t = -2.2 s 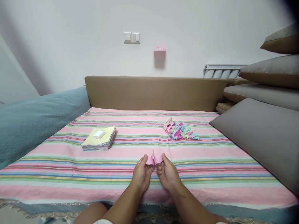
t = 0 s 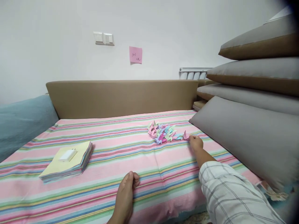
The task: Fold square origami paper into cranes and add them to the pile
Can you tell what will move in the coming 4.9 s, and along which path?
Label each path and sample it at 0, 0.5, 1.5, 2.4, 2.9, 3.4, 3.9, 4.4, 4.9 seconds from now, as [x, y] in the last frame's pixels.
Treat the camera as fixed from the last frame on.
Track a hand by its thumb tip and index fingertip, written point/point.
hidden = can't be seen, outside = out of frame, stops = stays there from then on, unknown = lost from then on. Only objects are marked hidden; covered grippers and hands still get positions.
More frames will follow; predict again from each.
left hand: [134, 172]/[137, 178] [135, 172]/[139, 179] [134, 176]/[137, 180] [73, 174]/[75, 162] [77, 171]/[76, 161] [78, 167]/[75, 161] [81, 160]/[75, 156] [76, 170]/[72, 161] [79, 169]/[76, 158]
right hand: [190, 136]/[189, 138] [188, 135]/[186, 136] [182, 135]/[180, 135] [148, 178]/[147, 178] [144, 178]/[144, 178] [145, 178]/[145, 178] stops

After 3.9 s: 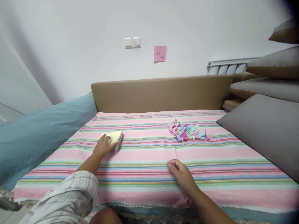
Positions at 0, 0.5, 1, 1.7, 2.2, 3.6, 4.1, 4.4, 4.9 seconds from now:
yellow origami sheet: [113, 138] [113, 138] [113, 138] [112, 138] [112, 137] [111, 134] [116, 134] [118, 137] [156, 153]
left hand: [116, 143]/[111, 138] [113, 148]/[110, 142] [114, 148]/[112, 141] [114, 146]/[111, 141] [114, 144]/[112, 140] [113, 138]/[110, 139] [112, 130]/[111, 133] [114, 134]/[113, 136] [151, 159]/[156, 152]
right hand: [169, 164]/[167, 165] [170, 165]/[168, 165] [170, 165]/[168, 166] [170, 164]/[168, 165] [170, 164]/[168, 166] [170, 165]/[168, 166] [169, 166]/[168, 167] [171, 165]/[169, 166] [176, 165]/[175, 155]

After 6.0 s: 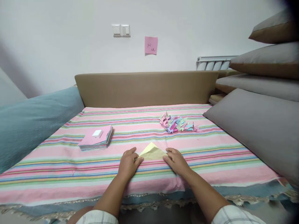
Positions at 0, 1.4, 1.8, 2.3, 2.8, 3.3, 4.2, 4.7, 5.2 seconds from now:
left hand: [141, 158]/[139, 161] [161, 178]/[158, 159] [160, 176]/[156, 158] [160, 178]/[156, 159] [159, 177]/[155, 159] [148, 175]/[144, 161] [138, 162]/[138, 158] [135, 160]/[139, 160] [152, 173]/[155, 165]
right hand: [164, 156]/[165, 160] [175, 151]/[172, 149] [157, 167]/[149, 158] [167, 160]/[161, 155] [159, 166]/[154, 159] [161, 165]/[158, 159] [166, 158]/[165, 152] [169, 161]/[164, 160] [167, 161]/[164, 160]

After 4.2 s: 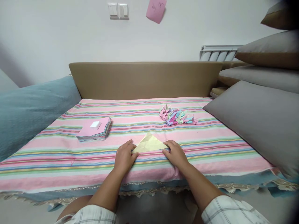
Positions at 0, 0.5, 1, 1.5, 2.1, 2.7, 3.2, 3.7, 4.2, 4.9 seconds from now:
yellow origami sheet: [150, 144] [150, 148] [151, 145] [153, 152] [151, 154] [150, 151] [148, 147] stops
left hand: [136, 153]/[136, 149] [133, 151]/[138, 151] [150, 163]/[153, 155] [141, 158]/[145, 158] [134, 157]/[141, 154] [133, 155]/[138, 154] [133, 154]/[135, 154] [135, 152]/[131, 156] [134, 151]/[130, 156] [139, 153]/[144, 149]
right hand: [164, 150]/[163, 144] [167, 152]/[162, 151] [165, 153]/[162, 151] [165, 149]/[161, 144] [169, 158]/[159, 150] [163, 160]/[160, 150] [163, 151]/[159, 151] [161, 149]/[161, 151] stops

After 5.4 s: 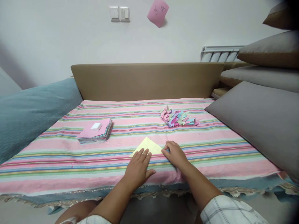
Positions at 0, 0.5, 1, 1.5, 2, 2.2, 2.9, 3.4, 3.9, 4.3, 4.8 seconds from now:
yellow origami sheet: [148, 147] [148, 147] [148, 147] [148, 147] [147, 148] [147, 149] [147, 147] [149, 148] [149, 155] [150, 153] [151, 148]
right hand: [164, 150]/[165, 150] [157, 161]/[149, 154] [169, 152]/[165, 149] [157, 160]/[152, 155] [157, 160]/[152, 156] [157, 161]/[152, 156] [157, 160]/[153, 156] [164, 154]/[162, 150] [169, 158]/[160, 156] [164, 155]/[162, 153] [163, 151]/[161, 154]

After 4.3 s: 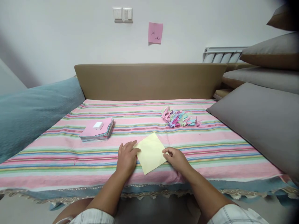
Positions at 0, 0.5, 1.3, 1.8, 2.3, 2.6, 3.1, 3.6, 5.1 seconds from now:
yellow origami sheet: [150, 152] [152, 147] [153, 154] [151, 151] [151, 147] [150, 148] [150, 146] [150, 146] [152, 148]
left hand: [134, 154]/[140, 152] [146, 159]/[149, 155] [139, 159]/[144, 160] [138, 158]/[140, 157] [138, 152]/[134, 157] [137, 152]/[135, 149] [158, 174]/[157, 155] [158, 173]/[157, 155] [137, 157]/[137, 154]
right hand: [165, 154]/[162, 153] [164, 151]/[161, 153] [167, 157]/[161, 150] [167, 153]/[162, 153] [164, 149]/[165, 153] [164, 149]/[166, 153] [164, 150]/[166, 152] [160, 155]/[156, 152] [167, 154]/[166, 149]

